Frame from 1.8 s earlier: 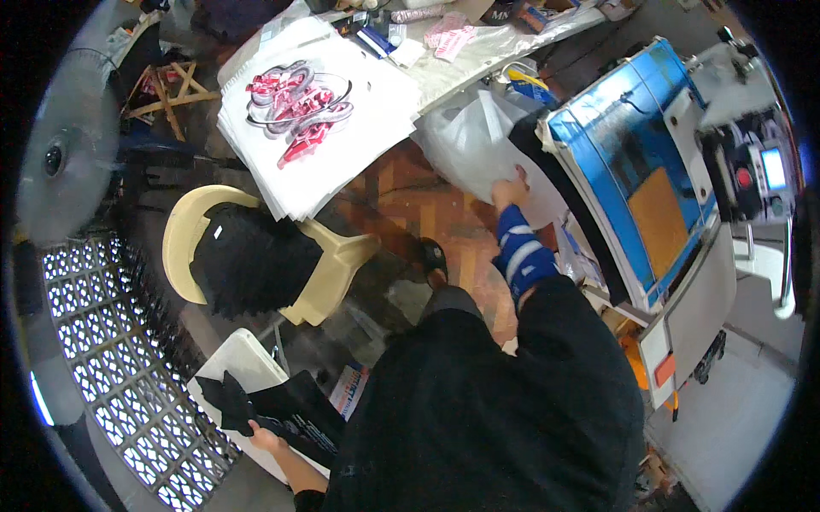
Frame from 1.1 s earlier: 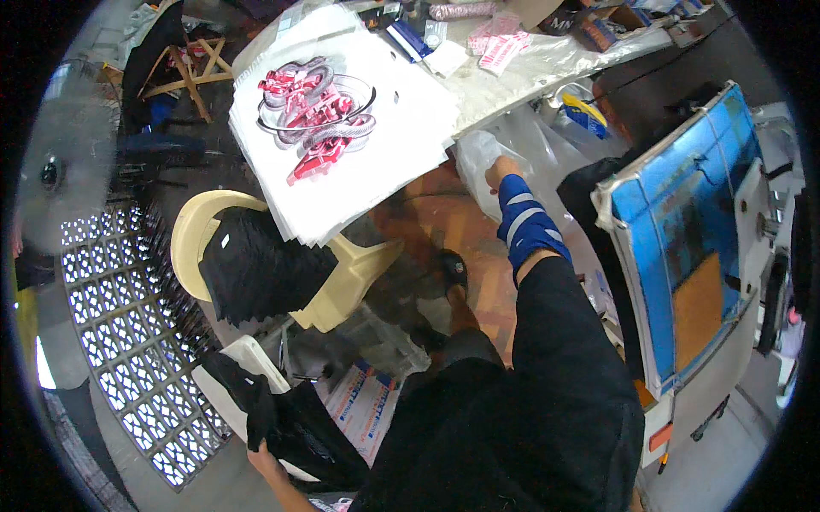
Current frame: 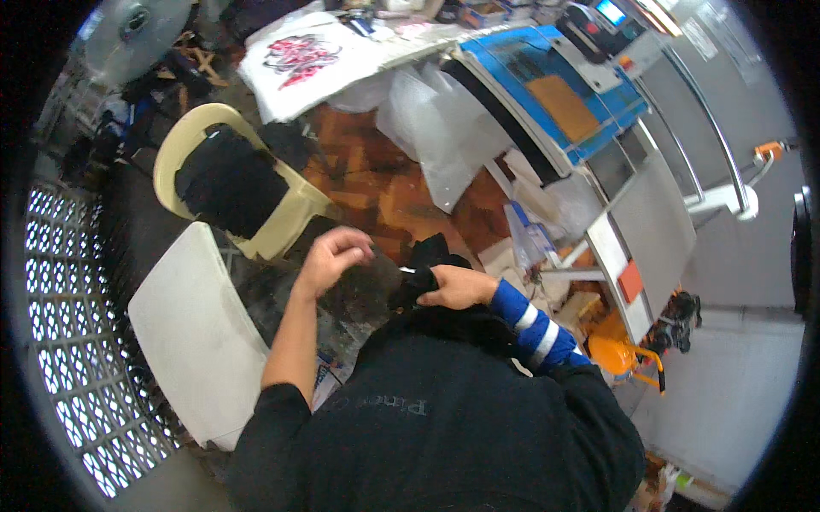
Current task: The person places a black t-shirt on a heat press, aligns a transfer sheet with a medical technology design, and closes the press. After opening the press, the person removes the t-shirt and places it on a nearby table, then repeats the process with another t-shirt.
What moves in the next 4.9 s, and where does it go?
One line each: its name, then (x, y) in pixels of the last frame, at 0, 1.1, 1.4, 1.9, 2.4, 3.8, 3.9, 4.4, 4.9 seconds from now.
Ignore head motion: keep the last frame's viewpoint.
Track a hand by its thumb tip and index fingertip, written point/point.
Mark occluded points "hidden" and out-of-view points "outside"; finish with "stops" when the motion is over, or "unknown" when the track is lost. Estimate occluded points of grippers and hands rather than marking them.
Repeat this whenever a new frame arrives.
black t-shirt with small pink chest logo: (425, 271) (569, 326) (595, 300) (613, 227) (589, 242) (622, 247) (625, 249) (633, 243) (633, 243)
blue heat press head: (557, 90) (557, 90) (557, 90) (557, 90) (557, 90) (557, 90) (557, 90) (598, 84) (694, 172)
small clear logo backing film: hidden hidden hidden (688, 249) (672, 228) hidden hidden hidden (654, 230)
left hand: (378, 268)/(389, 238) (598, 276)/(599, 264) (622, 193)/(628, 193) (676, 118)/(672, 113) (660, 147)/(658, 129) (559, 222)/(558, 221) (579, 208)/(582, 202) (577, 66)/(565, 37) (630, 232)/(630, 219)
right hand: (424, 297)/(421, 290) (623, 375)/(626, 365) (662, 388)/(665, 371) (725, 271)/(723, 275) (692, 236)/(696, 235) (620, 356)/(612, 358) (605, 364)/(596, 367) (582, 320)/(576, 323) (684, 239)/(678, 232)

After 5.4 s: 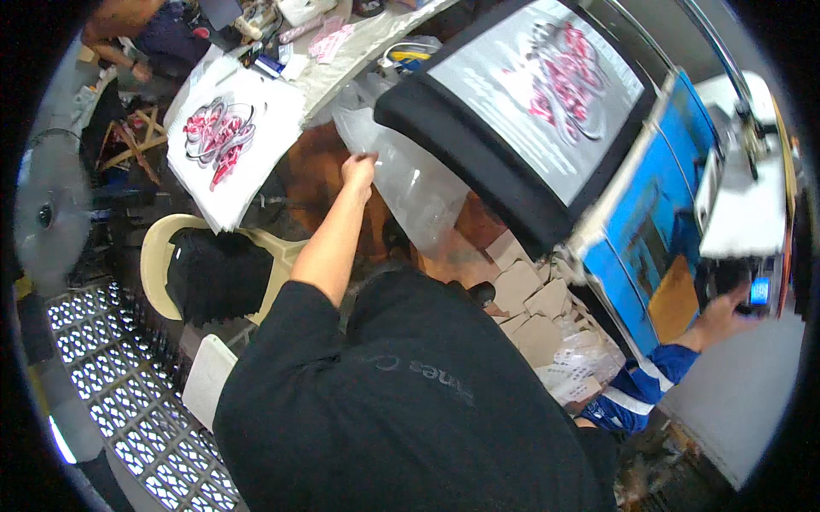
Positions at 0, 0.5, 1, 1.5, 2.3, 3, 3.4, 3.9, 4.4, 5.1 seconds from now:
blue heat press head: (673, 218) (717, 267) (742, 259) (714, 295) (694, 247) stops
black t-shirt with large medical technology transfer: (525, 109) (525, 109) (525, 109) (525, 109) (525, 109) (525, 109) (525, 109) (525, 109) (523, 102) (282, 79)
large translucent film sheet: (413, 179) (403, 118) (438, 172) (375, 119) (378, 134) (441, 136) (437, 146) (364, 161) stops
left hand: (378, 161)/(377, 162) (360, 113)/(358, 114) (353, 124)/(347, 125) (328, 104)/(323, 107) (350, 153)/(345, 163) (345, 167)/(347, 170) (362, 163)/(359, 168) (360, 165)/(359, 174) (374, 85)/(373, 92) (137, 371)/(133, 345)
right hand: (748, 280)/(765, 297) (751, 335)/(753, 351) (738, 313)/(741, 331) (734, 391)/(730, 390) (424, 224)/(425, 211) (348, 143)/(352, 139) (365, 140)/(370, 139) (374, 138)/(374, 134) (561, 236)/(551, 234) unknown

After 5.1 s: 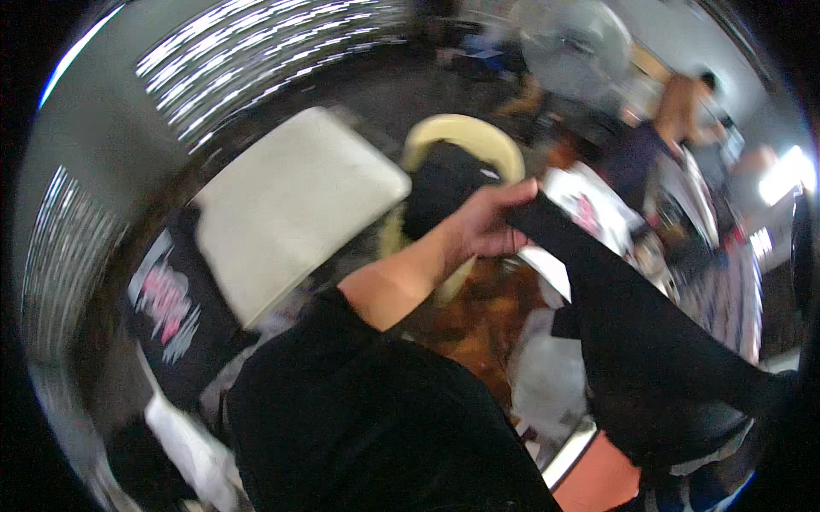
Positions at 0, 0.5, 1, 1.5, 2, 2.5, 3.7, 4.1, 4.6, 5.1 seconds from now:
black t-shirt with large medical technology transfer: (647, 346) (230, 70) (263, 192) (289, 173) (289, 173) (289, 173) hidden hidden hidden hidden
plain black t-shirt: (448, 186) (448, 186) (448, 186) (448, 186) (442, 195) (466, 250) (477, 405) (394, 437) (489, 424) (564, 445)
cardboard shirt insert: hidden hidden hidden hidden hidden hidden (446, 448) (346, 506) hidden hidden
left hand: (522, 181)/(543, 189) (96, 115)/(107, 101) (244, 271)/(233, 269) (343, 251)/(342, 245) (418, 150)/(414, 156) (452, 268)/(450, 281) (523, 401)/(526, 403) (433, 454)/(437, 455) (564, 388)/(565, 396) (634, 371)/(636, 381)
right hand: (746, 394)/(750, 381) outside (383, 205)/(391, 207) (493, 413)/(495, 411) (466, 369)/(465, 373) (523, 261)/(528, 259) (403, 466)/(400, 459) (374, 457)/(376, 454) (442, 476)/(443, 480) outside

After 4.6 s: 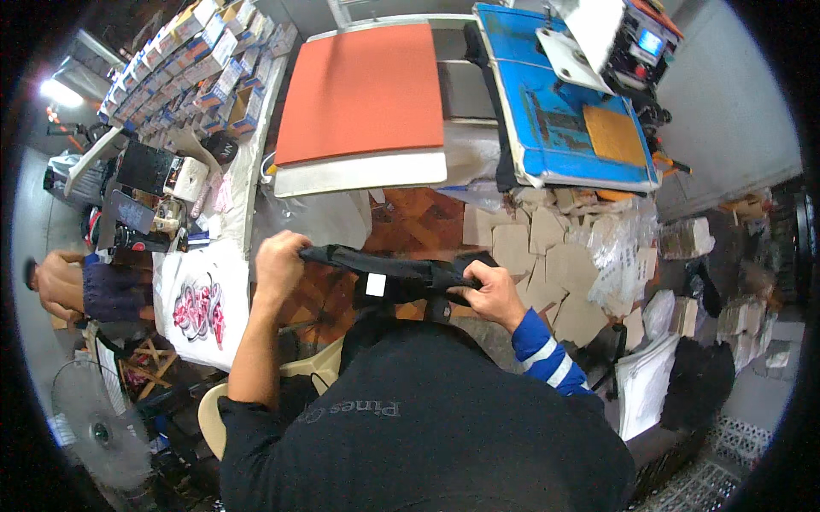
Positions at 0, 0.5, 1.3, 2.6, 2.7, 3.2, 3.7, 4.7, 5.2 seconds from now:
plain black t-shirt: (391, 275) (330, 183) (306, 68) (372, 112) (367, 109) (367, 112) (362, 113) (360, 117) (371, 136)
left hand: (300, 255)/(305, 245) (233, 194)/(238, 186) (198, 90)/(194, 99) (339, 51)/(331, 40) (339, 76)/(335, 57) (279, 160)/(284, 162) (273, 170)/(278, 168) (264, 175)/(269, 171) (274, 202)/(285, 206)
right hand: (469, 285)/(473, 280) (497, 176)/(485, 163) (515, 18)/(526, 25) (387, 45)/(402, 32) (374, 68)/(385, 50) (460, 148)/(468, 146) (463, 150)/(461, 156) (486, 146)/(477, 149) (477, 183)/(471, 193)

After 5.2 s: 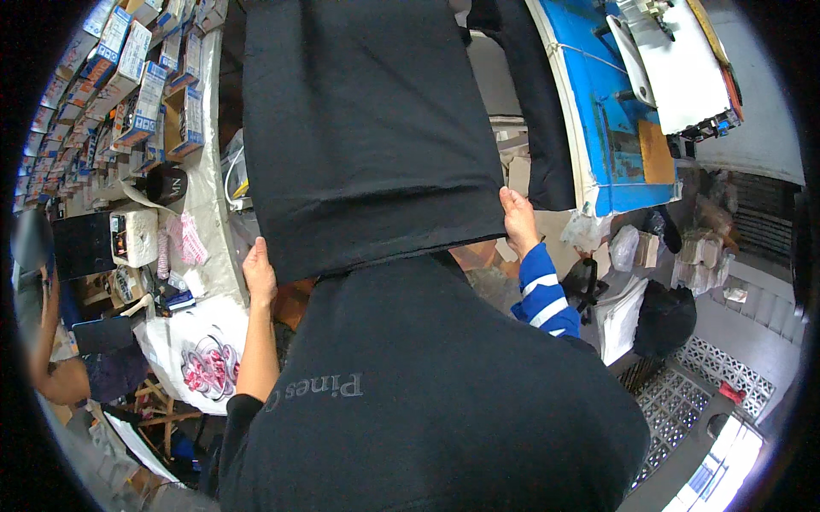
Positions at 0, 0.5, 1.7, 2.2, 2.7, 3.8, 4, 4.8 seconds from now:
plain black t-shirt: (369, 134) (368, 132) (370, 116) (368, 124) (367, 120) (368, 117) (368, 117) (365, 110)
left hand: (261, 238)/(272, 234) (248, 214)/(257, 209) (234, 101)/(269, 99) (248, 44)/(253, 42) (238, 30)/(235, 38) (222, 59)/(226, 58) (220, 59)/(223, 60) (265, 222)/(271, 218)
right hand: (500, 188)/(490, 195) (506, 156)/(495, 155) (478, 32)/(452, 42) outside/(452, 2) outside/(468, 9) (492, 24)/(492, 27) (486, 26)/(492, 30) (505, 177)/(494, 178)

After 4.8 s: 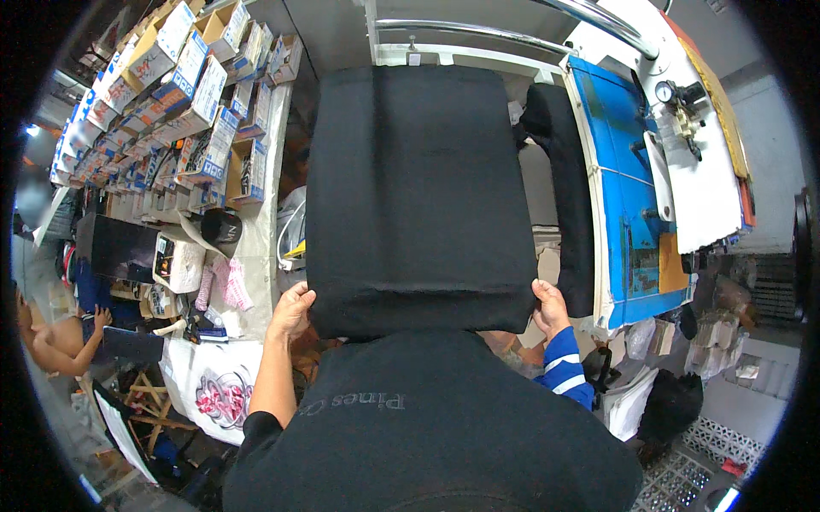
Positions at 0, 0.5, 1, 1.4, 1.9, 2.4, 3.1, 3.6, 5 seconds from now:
left hand: (314, 290)/(319, 287) (302, 291)/(308, 283) (309, 288)/(311, 281) (368, 270)/(360, 247) (347, 323)/(349, 315) (231, 275)/(226, 277) (240, 278)/(231, 278) (227, 281)/(223, 283) (236, 279)/(225, 271)
right hand: (535, 281)/(525, 280) (536, 280)/(525, 277) (542, 275)/(532, 274) (475, 272)/(488, 248) (508, 326)/(503, 319) (490, 354)/(471, 319) (455, 354)/(446, 347) (460, 345)/(445, 333) (486, 284)/(473, 280)

